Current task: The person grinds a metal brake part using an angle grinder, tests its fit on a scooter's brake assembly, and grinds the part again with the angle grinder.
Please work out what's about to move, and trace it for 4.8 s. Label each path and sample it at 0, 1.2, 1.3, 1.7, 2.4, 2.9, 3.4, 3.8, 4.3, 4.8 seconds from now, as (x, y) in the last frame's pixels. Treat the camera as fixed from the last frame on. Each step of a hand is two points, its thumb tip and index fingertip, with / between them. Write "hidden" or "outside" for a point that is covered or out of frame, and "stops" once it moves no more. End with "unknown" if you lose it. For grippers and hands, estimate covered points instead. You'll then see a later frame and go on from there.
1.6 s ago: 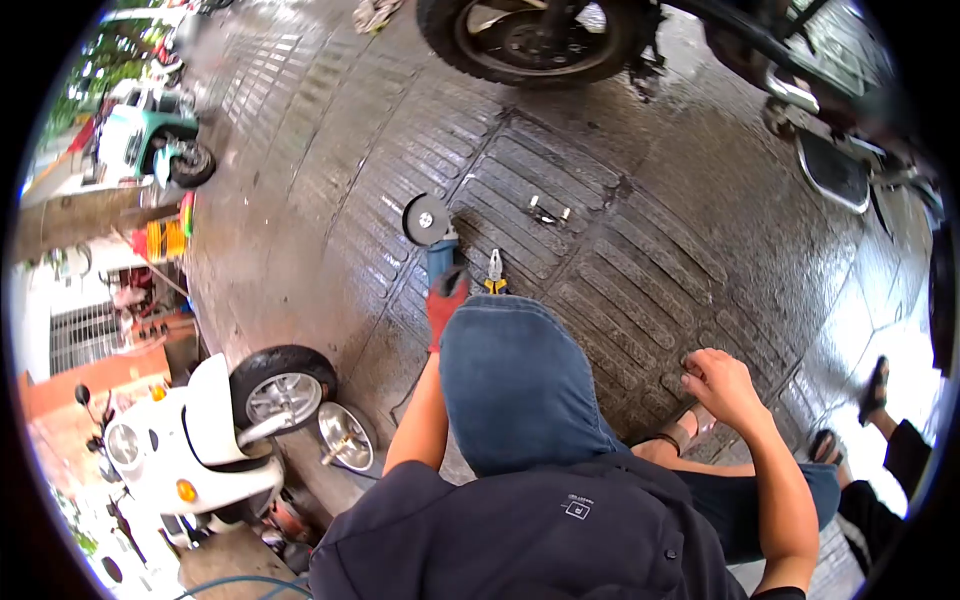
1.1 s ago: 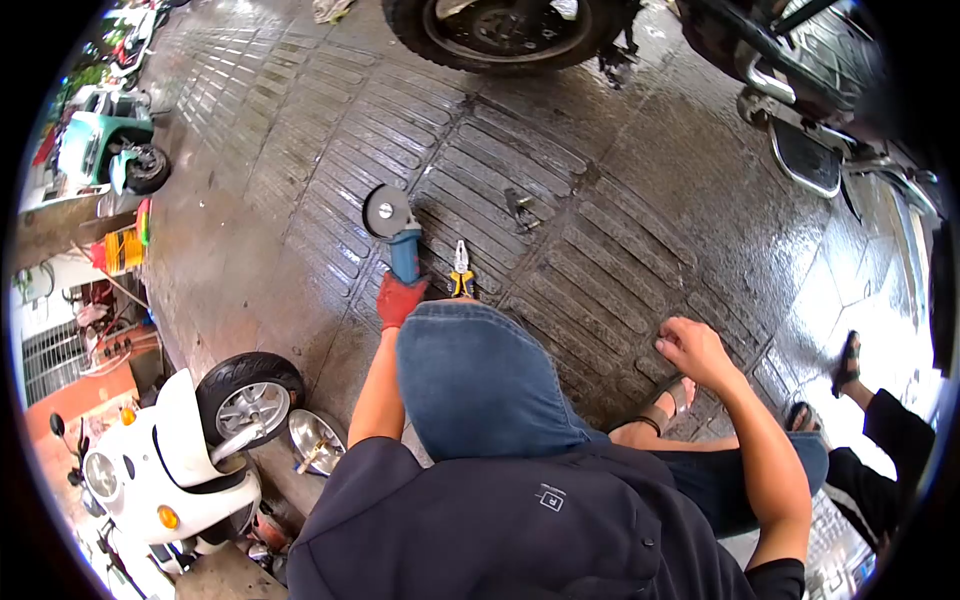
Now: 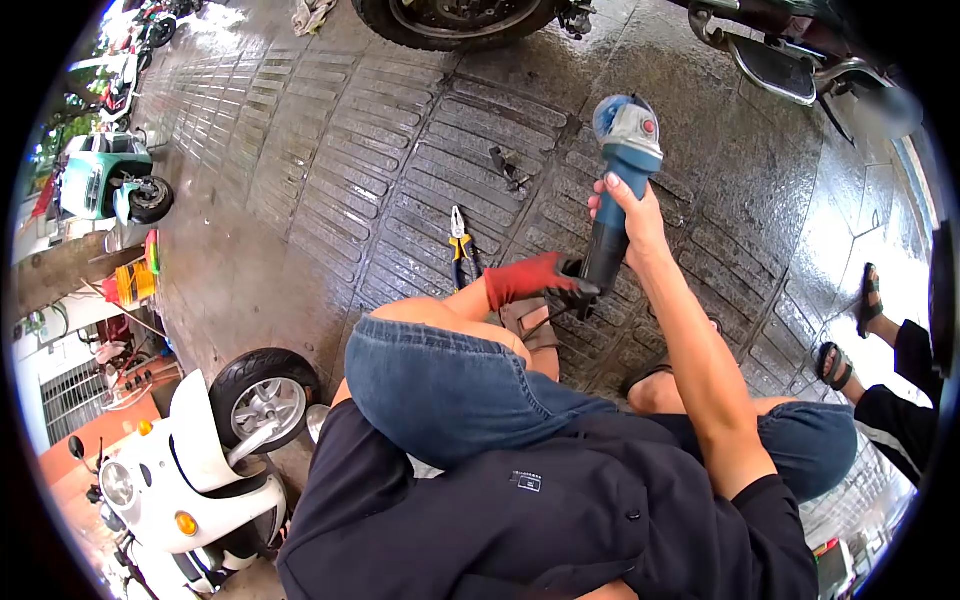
blue angle grinder: (621, 187) (649, 178) (653, 179) (650, 184) (618, 211) (583, 235) (571, 237) stops
small metal brake part: (509, 169) (509, 169) (509, 169) (509, 169) (508, 196) (526, 202) stops
left hand: (584, 291)/(590, 278) (594, 250)/(610, 264) (598, 249)/(612, 264) (594, 259)/(598, 269) (507, 216)/(491, 194) (522, 226)/(511, 205) stops
right hand: (607, 181)/(609, 179) (649, 154)/(651, 159) (654, 153)/(655, 159) (645, 162)/(647, 165) (600, 201)/(612, 199) (563, 230)/(583, 220) (549, 237)/(580, 217) (550, 238)/(575, 222) stops

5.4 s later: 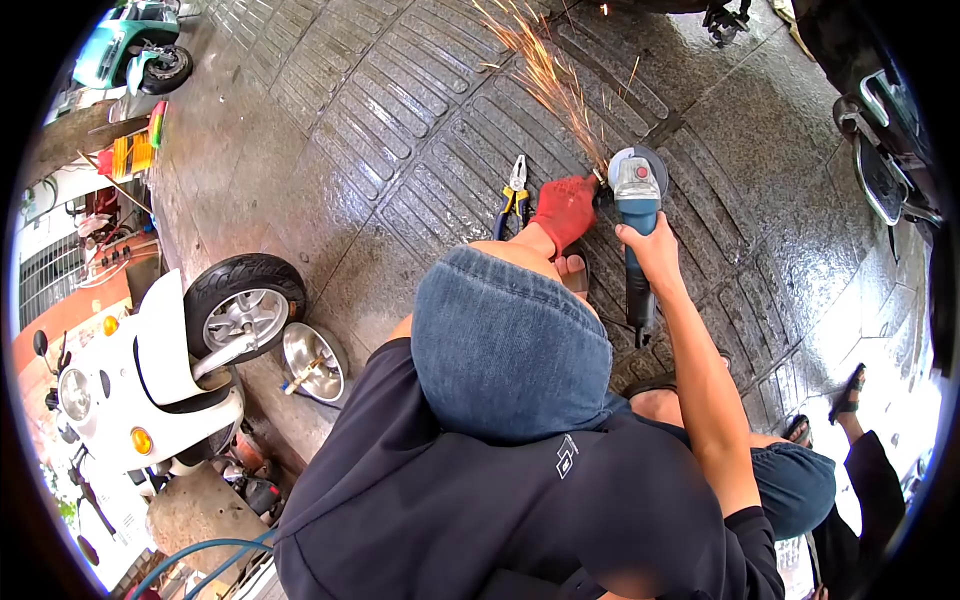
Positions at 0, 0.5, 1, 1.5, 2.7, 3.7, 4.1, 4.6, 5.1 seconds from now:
right hand: (621, 230)/(641, 223) (623, 229)/(642, 221) (625, 228)/(645, 215) (628, 226)/(648, 211) (627, 224)/(646, 210) (627, 225)/(646, 212) (628, 226)/(647, 212) (638, 220)/(653, 210) (637, 224)/(655, 214)

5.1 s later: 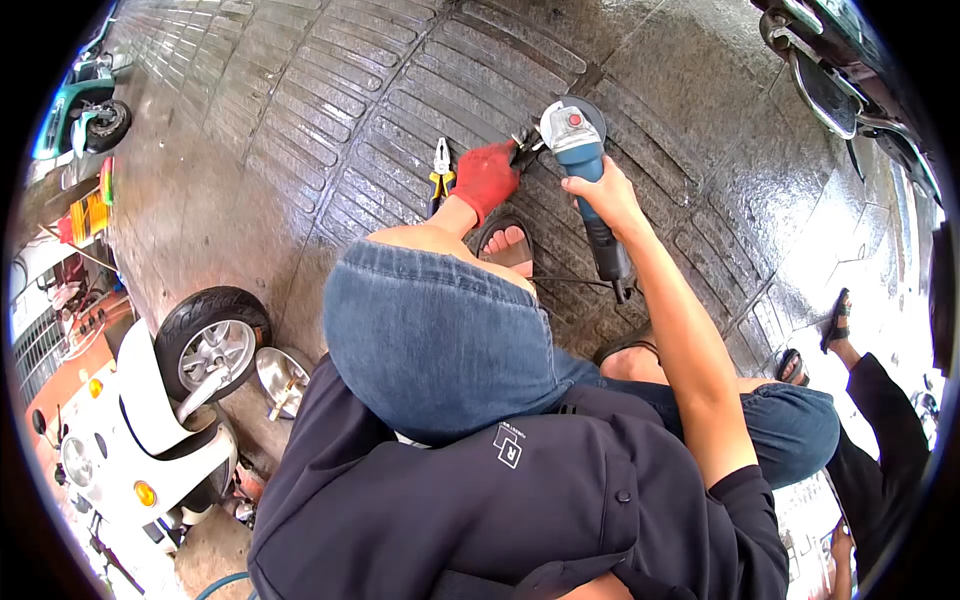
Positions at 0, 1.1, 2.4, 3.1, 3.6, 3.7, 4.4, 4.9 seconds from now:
left hand: (518, 168)/(513, 145) (516, 169)/(512, 154) (517, 172)/(513, 154) (529, 187)/(522, 166) (531, 183)/(515, 155) (530, 184)/(516, 156) (533, 179)/(523, 154) (528, 173)/(517, 151)

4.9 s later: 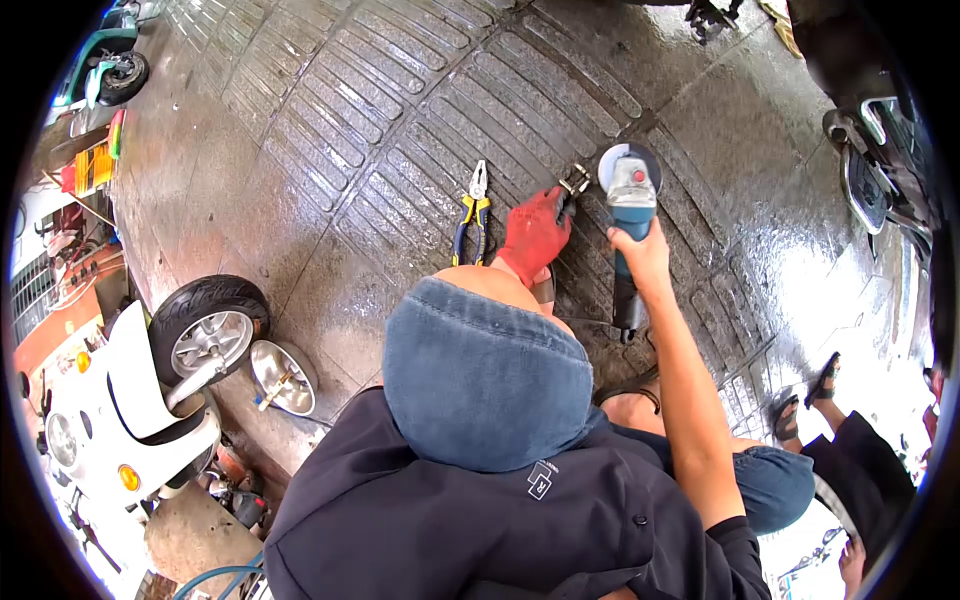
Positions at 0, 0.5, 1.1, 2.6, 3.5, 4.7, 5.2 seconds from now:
left hand: (567, 216)/(560, 192) (572, 211)/(562, 180) (573, 210)/(560, 179) (600, 222)/(583, 197) stops

